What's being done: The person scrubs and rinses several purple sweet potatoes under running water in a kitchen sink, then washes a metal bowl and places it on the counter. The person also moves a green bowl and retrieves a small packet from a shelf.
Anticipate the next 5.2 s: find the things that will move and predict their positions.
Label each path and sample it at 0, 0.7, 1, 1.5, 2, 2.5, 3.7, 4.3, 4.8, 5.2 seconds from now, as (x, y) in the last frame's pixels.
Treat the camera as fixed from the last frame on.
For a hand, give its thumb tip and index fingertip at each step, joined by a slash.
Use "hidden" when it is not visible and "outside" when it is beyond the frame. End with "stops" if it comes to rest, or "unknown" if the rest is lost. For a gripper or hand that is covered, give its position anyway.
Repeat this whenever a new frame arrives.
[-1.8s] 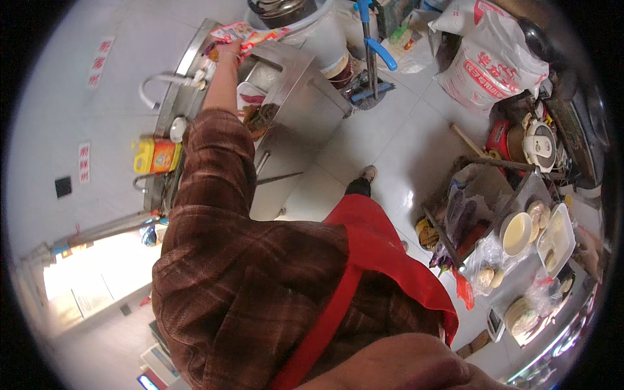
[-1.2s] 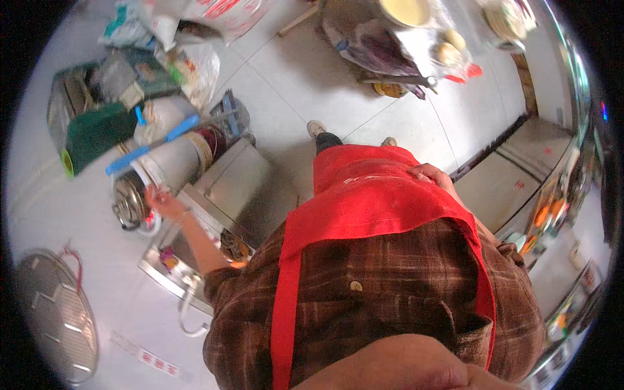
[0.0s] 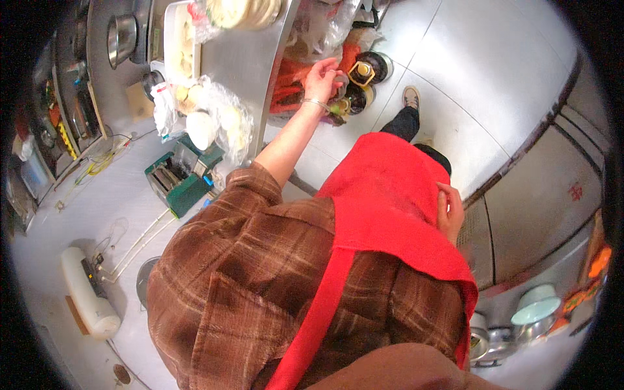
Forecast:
red and white seasoning packet: hidden hidden hidden hidden hidden hidden hidden hidden (294, 26) (438, 75)
left hand: (333, 69)/(333, 60) (285, 21)/(279, 18) (278, 19)/(272, 17) (277, 17)/(268, 15) (270, 26)/(267, 25) (305, 18)/(297, 16) (291, 21)/(292, 8) (297, 8)/(283, 3) (283, 41)/(283, 41) (423, 76)/(425, 72)
right hand: (440, 193)/(439, 186) (448, 160)/(446, 154) (445, 157)/(442, 153) (442, 158)/(439, 154) (443, 155)/(441, 151) (445, 152)/(442, 149) (445, 149)/(443, 146) (445, 150)/(442, 146) (442, 148)/(440, 144) (461, 82)/(466, 65)

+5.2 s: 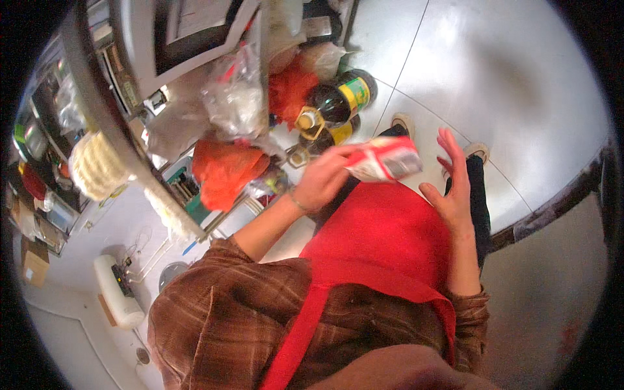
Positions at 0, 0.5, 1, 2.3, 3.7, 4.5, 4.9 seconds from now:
red and white seasoning packet: (385, 160) (476, 115) (476, 125) (485, 136) (484, 134) (485, 138) (484, 131)
black plastic mailer bag with white label: (320, 23) (321, 11) (342, 18) (442, 27) (416, 22) (416, 18) (331, 27)
teal and white packet: hidden hidden hidden hidden hidden (415, 23) (312, 14)
left hand: (348, 169)/(358, 158) (339, 32)/(327, 16) (330, 17)/(326, 16) (431, 22)/(431, 17) (380, 12)/(374, 12) (404, 19)/(399, 19) (300, 21)/(300, 23)
right hand: (421, 181)/(447, 135) (492, 114)/(493, 109) (487, 109)/(493, 112) (486, 104)/(490, 104) (484, 103)/(486, 101) (487, 105)/(488, 102) (483, 98)/(484, 94)

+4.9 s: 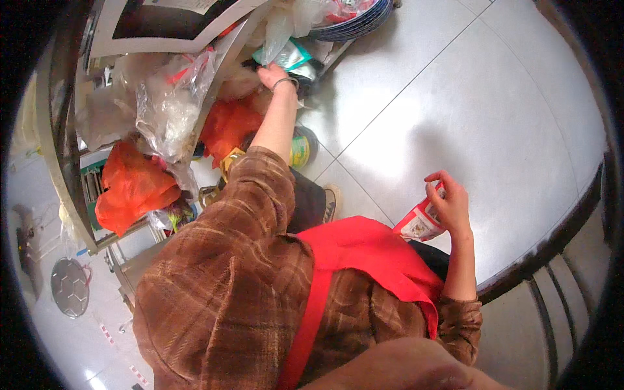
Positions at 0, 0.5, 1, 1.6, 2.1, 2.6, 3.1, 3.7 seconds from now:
red and white seasoning packet: (422, 218) (416, 217) (489, 386) hidden hidden hidden hidden hidden
black plastic mailer bag with white label: (297, 74) (295, 54) hidden hidden hidden hidden hidden hidden
teal and white packet: (287, 56) (316, 61) (505, 261) hidden hidden hidden hidden hidden
left hand: (271, 58)/(270, 60) (306, 58)/(299, 54) (527, 218)/(504, 146) unknown

